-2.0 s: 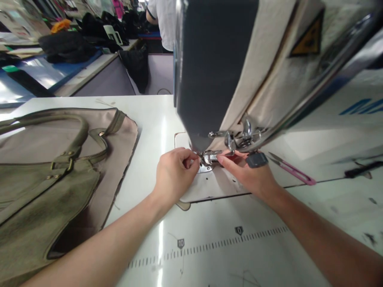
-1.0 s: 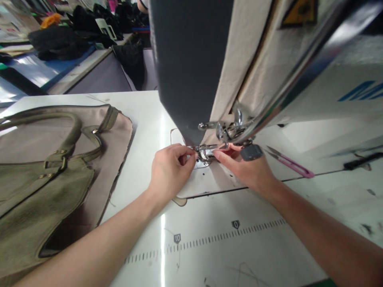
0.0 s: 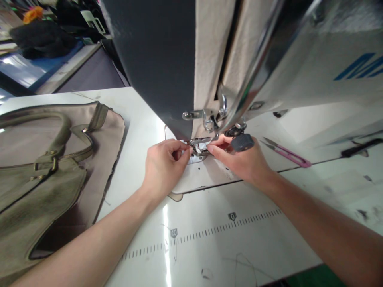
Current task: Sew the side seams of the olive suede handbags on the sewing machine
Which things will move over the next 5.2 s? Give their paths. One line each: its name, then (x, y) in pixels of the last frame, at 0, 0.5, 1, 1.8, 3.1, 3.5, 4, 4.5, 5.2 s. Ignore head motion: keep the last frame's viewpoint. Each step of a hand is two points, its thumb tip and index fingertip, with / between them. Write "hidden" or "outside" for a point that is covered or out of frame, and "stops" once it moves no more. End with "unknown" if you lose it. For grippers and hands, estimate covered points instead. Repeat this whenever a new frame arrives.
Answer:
left hand: (188, 151)/(188, 157) (188, 152)/(188, 154) (188, 150)/(189, 153) (188, 151)/(188, 154) (187, 150)/(190, 151) (188, 152)/(191, 150) (187, 149)/(190, 153) (184, 149)/(188, 155) (169, 152)/(178, 145)
right hand: (212, 148)/(210, 150) (212, 148)/(209, 149) (212, 147)/(210, 150) (206, 147)/(204, 148) (203, 147)/(203, 152) (204, 147)/(204, 148) (200, 148)/(200, 148) (199, 147)/(202, 155) (220, 144)/(224, 148)

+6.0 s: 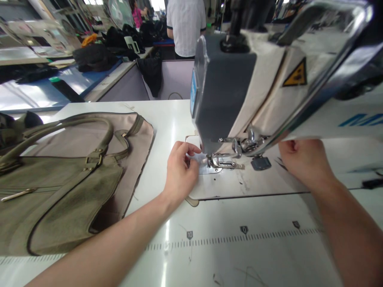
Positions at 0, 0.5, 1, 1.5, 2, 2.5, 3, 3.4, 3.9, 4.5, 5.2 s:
olive suede handbag with beige lining: (71, 178) (71, 178) (75, 177) (77, 226) (84, 214) (81, 217) (66, 244) (74, 249) (60, 258) (59, 257) (58, 255)
left hand: (190, 163)/(200, 157) (186, 165)/(201, 165) (110, 154)/(121, 141) (56, 270)/(128, 236) (134, 215)/(129, 214) (157, 212)/(144, 211) (101, 223)/(88, 236) outside outside/(94, 284) (99, 276)/outside (112, 282)/outside

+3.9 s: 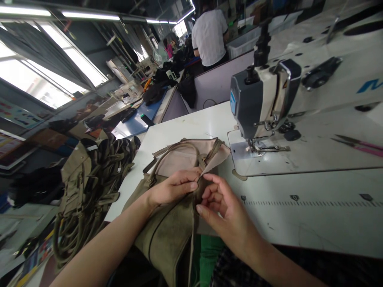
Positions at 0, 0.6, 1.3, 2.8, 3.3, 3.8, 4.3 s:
olive suede handbag with beige lining: (171, 203) (171, 202) (169, 203) (183, 203) (197, 197) stops
left hand: (202, 185)/(200, 196) (206, 183)/(202, 194) (208, 194)/(205, 200) (223, 188)/(222, 191) (240, 174)/(257, 163) (248, 168)/(249, 155) (247, 161)/(247, 146)
right hand: (201, 206)/(204, 178) (200, 204)/(204, 166) (202, 208)/(203, 170) (239, 174)/(235, 163) (259, 166)/(258, 161) (258, 173)/(252, 163) (258, 171)/(247, 159)

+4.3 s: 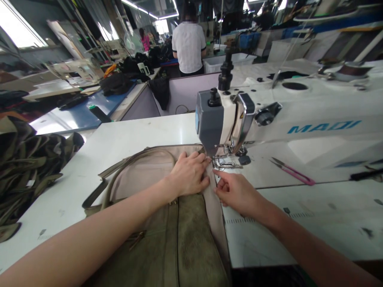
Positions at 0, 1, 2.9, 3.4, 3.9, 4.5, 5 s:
olive suede handbag with beige lining: (154, 219) (163, 214) (150, 225) (153, 224) (157, 220) (156, 222) (159, 222)
left hand: (208, 178)/(209, 162) (207, 180)/(217, 180) (213, 189)/(225, 163) (210, 162)/(212, 168) (226, 160)/(214, 162) (219, 161)/(213, 166) (220, 161)/(212, 164)

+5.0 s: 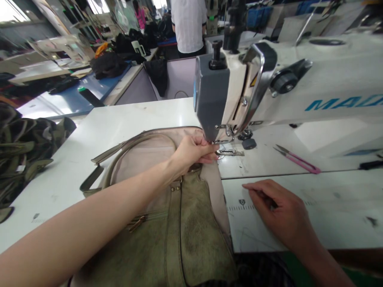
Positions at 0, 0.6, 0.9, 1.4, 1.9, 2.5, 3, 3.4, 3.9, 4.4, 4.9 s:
olive suede handbag with beige lining: (153, 209) (157, 202) (158, 203) (151, 209) (151, 208) (147, 210) (147, 208) (146, 205) (145, 205) (151, 206) (154, 205)
left hand: (220, 148)/(211, 150) (224, 147)/(214, 148) (207, 167)/(210, 160) (218, 176)/(204, 178) (215, 177)/(207, 182) (211, 179)/(208, 173) (199, 178)/(210, 168) (185, 178)/(211, 166) (192, 184)/(218, 170) (197, 186)/(218, 171) (195, 185)/(217, 168)
right hand: (253, 191)/(245, 189) (252, 191)/(243, 190) (253, 191)/(244, 189) (231, 199)/(219, 190) (225, 190)/(217, 193) (222, 186)/(213, 189) (224, 184)/(216, 193) (220, 185)/(218, 197) (225, 185)/(216, 192) (234, 183)/(219, 188) (233, 179)/(220, 184)

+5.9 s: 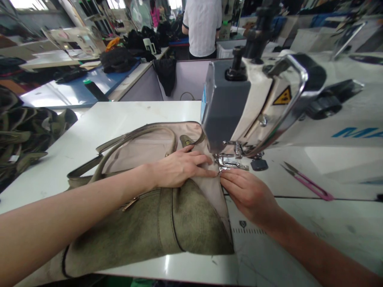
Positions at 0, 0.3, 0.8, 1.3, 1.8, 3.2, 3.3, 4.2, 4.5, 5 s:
olive suede handbag with beige lining: (151, 195) (148, 194) (148, 195) (150, 191) (153, 175) (60, 177) (28, 186) (134, 169) (154, 162) (83, 227)
left hand: (192, 173)/(217, 173) (196, 176)/(217, 179) (208, 193)/(221, 185) (212, 206)/(220, 189) (213, 185)/(219, 177) outside unknown
right hand: (227, 184)/(217, 180) (231, 193)/(219, 185) (227, 230)/(213, 221) (224, 227)/(212, 221) (224, 215)/(213, 209) (228, 195)/(213, 184) (228, 196)/(214, 185) (231, 200)/(218, 190) (227, 206)/(214, 192) (182, 219)/(173, 189)

